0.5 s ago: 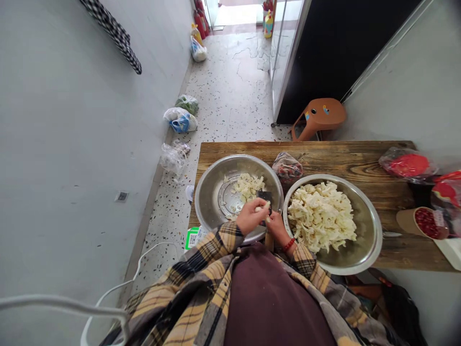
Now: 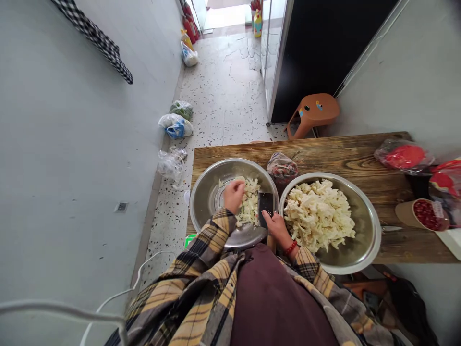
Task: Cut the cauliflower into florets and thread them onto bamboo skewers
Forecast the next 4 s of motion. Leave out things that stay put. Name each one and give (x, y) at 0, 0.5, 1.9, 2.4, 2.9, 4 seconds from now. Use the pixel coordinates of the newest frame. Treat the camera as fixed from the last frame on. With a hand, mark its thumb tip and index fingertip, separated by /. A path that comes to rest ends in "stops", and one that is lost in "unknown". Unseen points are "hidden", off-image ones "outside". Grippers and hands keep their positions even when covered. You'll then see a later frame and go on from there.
cleaver with wooden handle: (266, 210) (267, 210) (261, 214) (305, 217) (353, 225) (245, 227)
large cauliflower floret: hidden hidden (219, 217) (231, 222) (251, 217) (237, 224)
right hand: (262, 211)/(261, 217) (264, 211)/(264, 222) (255, 223)/(252, 225) (305, 213)/(299, 210) (344, 229)/(341, 227) (259, 233)/(245, 222)

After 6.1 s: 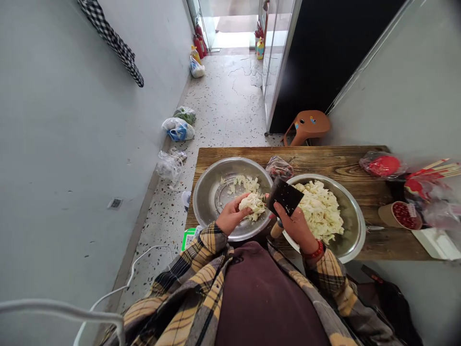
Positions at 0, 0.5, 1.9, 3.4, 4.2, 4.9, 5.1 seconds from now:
cleaver with wooden handle: (271, 204) (285, 214) (308, 212) (353, 217) (352, 221) (345, 220) (345, 218)
large cauliflower floret: (252, 204) (263, 204) (294, 208) (320, 214) (324, 207) stops
left hand: (252, 210)/(253, 195) (269, 211)/(266, 195) (300, 216)/(300, 202) (327, 215)/(325, 208) (332, 213)/(326, 199) (336, 217)/(330, 202) (337, 218)/(330, 204)

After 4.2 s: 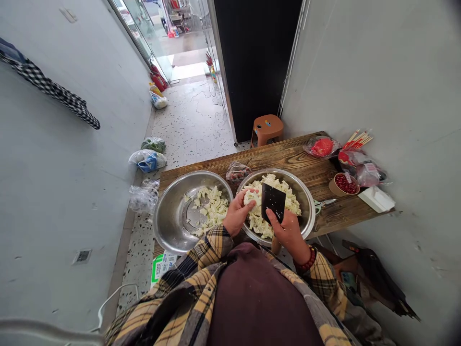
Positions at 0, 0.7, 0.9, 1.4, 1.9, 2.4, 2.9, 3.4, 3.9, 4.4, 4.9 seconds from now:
cleaver with wooden handle: (273, 204) (269, 204) (268, 203) (267, 201) (262, 207) (278, 201) (302, 194) (274, 201) (244, 209) (234, 214) (198, 200)
large cauliflower floret: (252, 198) (252, 200) (252, 200) (252, 202) (253, 208) (254, 204) hidden hidden hidden hidden hidden
cauliflower floret with stem: hidden hidden hidden hidden hidden hidden hidden hidden hidden (212, 193) (192, 208)
left hand: (256, 202)/(255, 191) (258, 204)/(257, 193) (259, 205)/(257, 194) (258, 207)/(258, 196) (265, 217)/(262, 202) (261, 209)/(260, 201) unknown
right hand: (269, 212)/(268, 215) (265, 211)/(262, 210) (265, 210)/(262, 206) (263, 209)/(261, 207) (263, 214)/(261, 215) (275, 207)/(274, 210) (299, 199)/(298, 202) unknown

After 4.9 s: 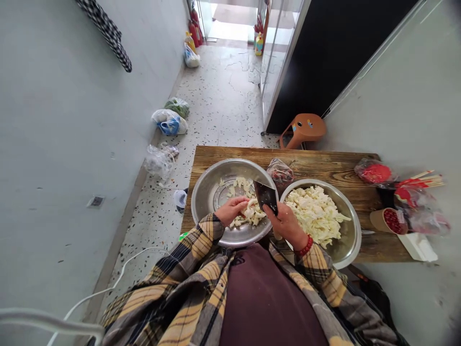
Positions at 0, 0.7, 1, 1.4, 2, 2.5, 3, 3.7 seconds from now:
cleaver with wooden handle: (266, 198) (264, 199) (270, 200) (268, 206) (264, 215) (261, 220) (261, 216) (255, 212)
cauliflower floret with stem: (251, 203) (256, 220) (250, 215) (246, 208) (243, 209) (245, 211) stops
left hand: (250, 204)/(252, 205) (257, 225)/(257, 223) (249, 220)/(252, 208) (248, 217)/(247, 199) (245, 212)/(244, 197) (247, 213)/(248, 200) stops
right hand: (266, 208)/(262, 209) (261, 209)/(261, 217) (266, 209)/(266, 218) (262, 216)/(260, 224) (261, 228)/(266, 239) (260, 231)/(256, 232) (260, 227)/(258, 230) (255, 222)/(252, 220)

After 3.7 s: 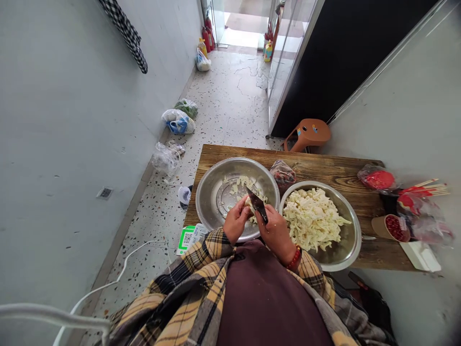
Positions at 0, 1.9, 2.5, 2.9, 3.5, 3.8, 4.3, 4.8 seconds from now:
cleaver with wooden handle: (257, 205) (350, 215) (310, 214) (294, 197) (273, 216) (270, 218) (263, 207) (276, 199)
cauliflower floret with stem: (249, 205) (318, 204) hidden hidden hidden hidden hidden hidden
small cauliflower piece: hidden hidden hidden (256, 183) (258, 200) (260, 212) (256, 204) hidden
left hand: (251, 208)/(252, 196) (309, 200)/(307, 191) (255, 186)/(251, 182) (258, 188)/(258, 185) unknown
right hand: (257, 213)/(253, 212) (344, 221)/(345, 236) (304, 218)/(303, 228) (288, 204)/(287, 214) (270, 217)/(262, 204) (268, 220)/(260, 210) (260, 204)/(257, 206) (269, 201)/(269, 209)

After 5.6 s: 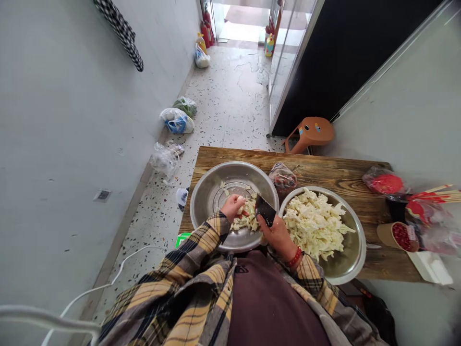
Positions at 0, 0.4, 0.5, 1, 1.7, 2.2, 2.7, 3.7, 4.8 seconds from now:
cleaver with wooden handle: (265, 210) (259, 220) (272, 218) (367, 281) (309, 238) (300, 233) (294, 233) (266, 228) (282, 213)
small cauliflower floret: (241, 202) (246, 220) (252, 225) (333, 229) hidden hidden hidden hidden hidden
thin cauliflower stem piece: hidden hidden hidden hidden hidden hidden hidden (255, 232) (261, 222)
left hand: (248, 198)/(245, 199) (257, 226)/(252, 222) (262, 232)/(257, 228) (334, 237)/(342, 229) (246, 199)/(246, 197) (245, 204)/(246, 200) unknown
right hand: (259, 217)/(256, 212) (258, 226)/(254, 224) (269, 225)/(265, 230) (354, 271)/(340, 266) (302, 242)/(295, 243) (293, 239)/(288, 241) (287, 240)/(282, 242) (267, 237)/(259, 227) (276, 219)/(271, 221)

